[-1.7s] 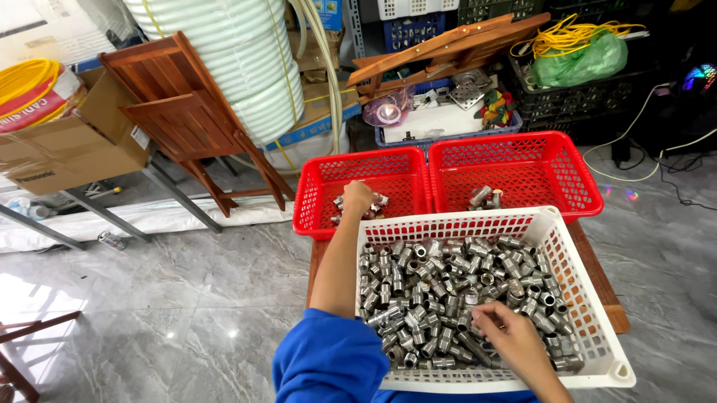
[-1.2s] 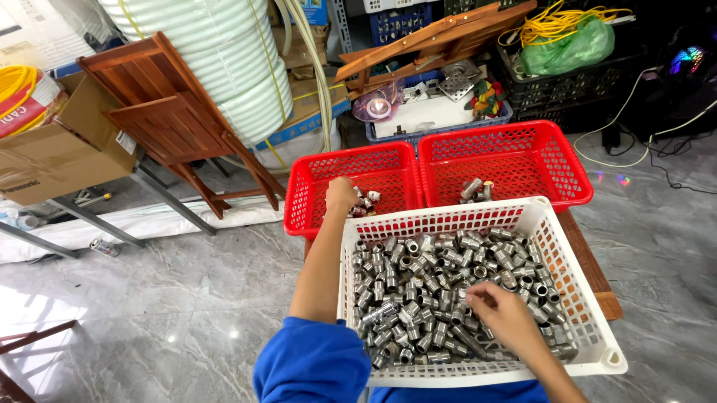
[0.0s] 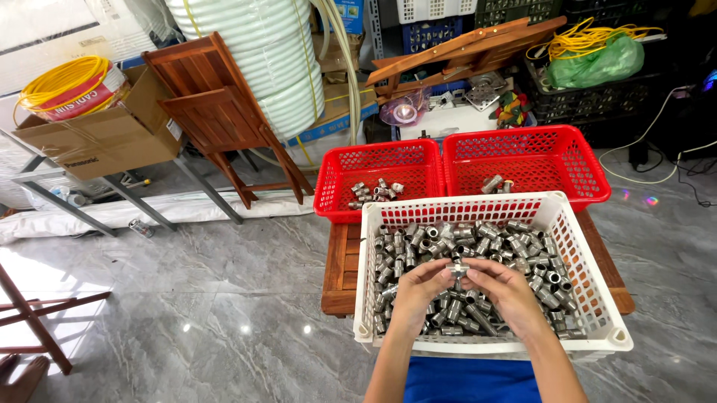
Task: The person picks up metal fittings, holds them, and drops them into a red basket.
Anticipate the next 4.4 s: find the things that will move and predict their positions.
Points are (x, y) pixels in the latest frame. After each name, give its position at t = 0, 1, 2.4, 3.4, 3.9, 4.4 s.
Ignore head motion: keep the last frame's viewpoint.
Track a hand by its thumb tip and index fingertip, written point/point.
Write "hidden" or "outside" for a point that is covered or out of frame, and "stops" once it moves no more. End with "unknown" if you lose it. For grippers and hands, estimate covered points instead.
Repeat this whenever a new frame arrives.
left hand: (451, 272)/(452, 260) (460, 276)/(452, 254) (454, 270)/(459, 258) (462, 279)/(463, 270) (457, 273)/(459, 260) (439, 259)/(460, 252)
right hand: (469, 277)/(462, 261) (470, 278)/(466, 262) (474, 267)/(469, 252) (477, 263)/(468, 253) (471, 265)/(464, 253) (464, 270)/(463, 252)

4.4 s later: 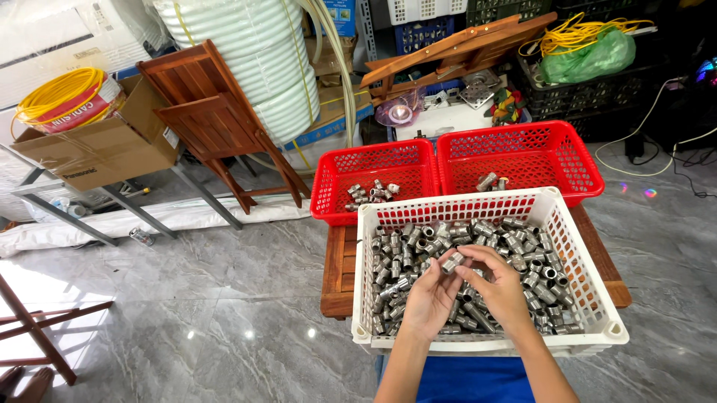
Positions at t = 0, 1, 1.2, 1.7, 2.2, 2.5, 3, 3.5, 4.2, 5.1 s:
silver metal pipe fitting: hidden hidden hidden hidden hidden hidden (437, 231) (433, 254) (443, 270) (437, 269)
left hand: (434, 259)/(455, 251) (452, 263)/(455, 250) (452, 262)/(455, 255) (444, 260)/(448, 256) (386, 191)/(384, 187) (383, 194)/(384, 186) (385, 184)/(385, 174) (424, 261)/(417, 244) (440, 277)/(438, 263) (448, 278)/(442, 256)
right hand: (459, 269)/(458, 251) (473, 264)/(471, 248) (473, 263)/(469, 254) (469, 263)/(462, 261) (502, 283)/(497, 277) (495, 288)/(489, 284) (442, 254)/(434, 246) (438, 264)/(437, 249) (455, 273)/(449, 257) (453, 278)/(444, 268)

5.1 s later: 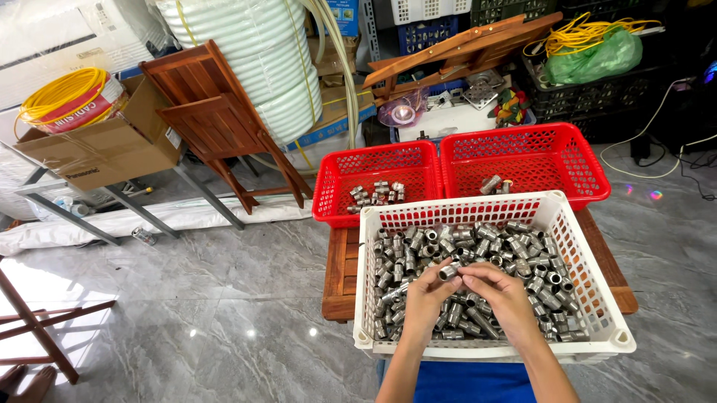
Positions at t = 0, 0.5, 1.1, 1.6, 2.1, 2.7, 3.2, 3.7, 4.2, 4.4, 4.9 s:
silver metal pipe fitting: (449, 271) (454, 273) (459, 269) (455, 266) (461, 265) (455, 265) (390, 178) hidden hidden hidden hidden
short silver metal fitting: hidden hidden hidden hidden hidden hidden hidden hidden hidden (477, 279) (464, 249)
left hand: (460, 281)/(454, 258) (462, 283)/(454, 260) (452, 276)/(452, 260) (447, 268)/(448, 259) (451, 272)/(454, 261) (449, 269)/(451, 265) (394, 175)/(385, 180) (368, 193)/(366, 196) (402, 184)/(401, 176) (420, 233)/(421, 223) (460, 254)/(454, 247)
right hand: (466, 280)/(457, 270) (465, 277)/(459, 262) (471, 273)/(466, 258) (470, 274)/(463, 264) (471, 272)/(468, 259) (463, 261)/(458, 256) (502, 288)/(497, 274) (510, 294)/(505, 284) (470, 282)/(479, 278) (471, 284)/(475, 280) (474, 251)/(470, 239)

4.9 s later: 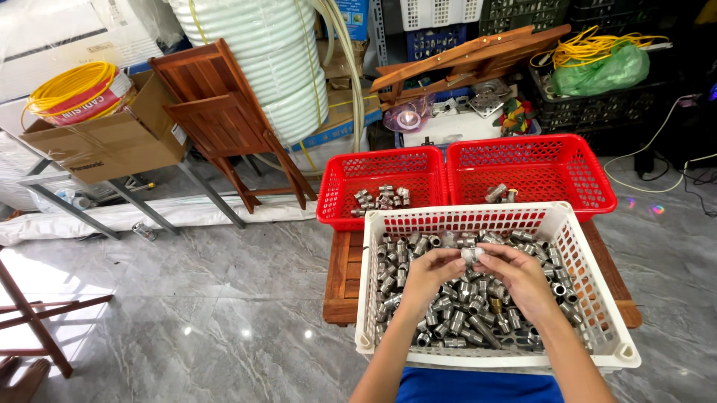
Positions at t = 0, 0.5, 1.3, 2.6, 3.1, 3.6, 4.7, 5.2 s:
short silver metal fitting: (470, 256) (467, 257) (465, 256) (459, 258) (455, 257) (415, 199) hidden hidden
silver metal hex fitting: hidden hidden hidden hidden hidden hidden (421, 291) (429, 268)
left hand: (467, 261)/(460, 253) (460, 261)/(453, 247) (459, 262)/(462, 248) (449, 258)/(452, 255) (459, 263)/(459, 248) (422, 203)/(416, 194) (401, 195)/(402, 185) (425, 260)/(424, 246)
right hand: (481, 259)/(477, 246) (476, 265)/(472, 251) (474, 264)/(470, 248) (468, 264)/(465, 250) (463, 267)/(459, 259) (482, 263)/(477, 254) (426, 298)/(426, 280) (428, 279)/(428, 265)

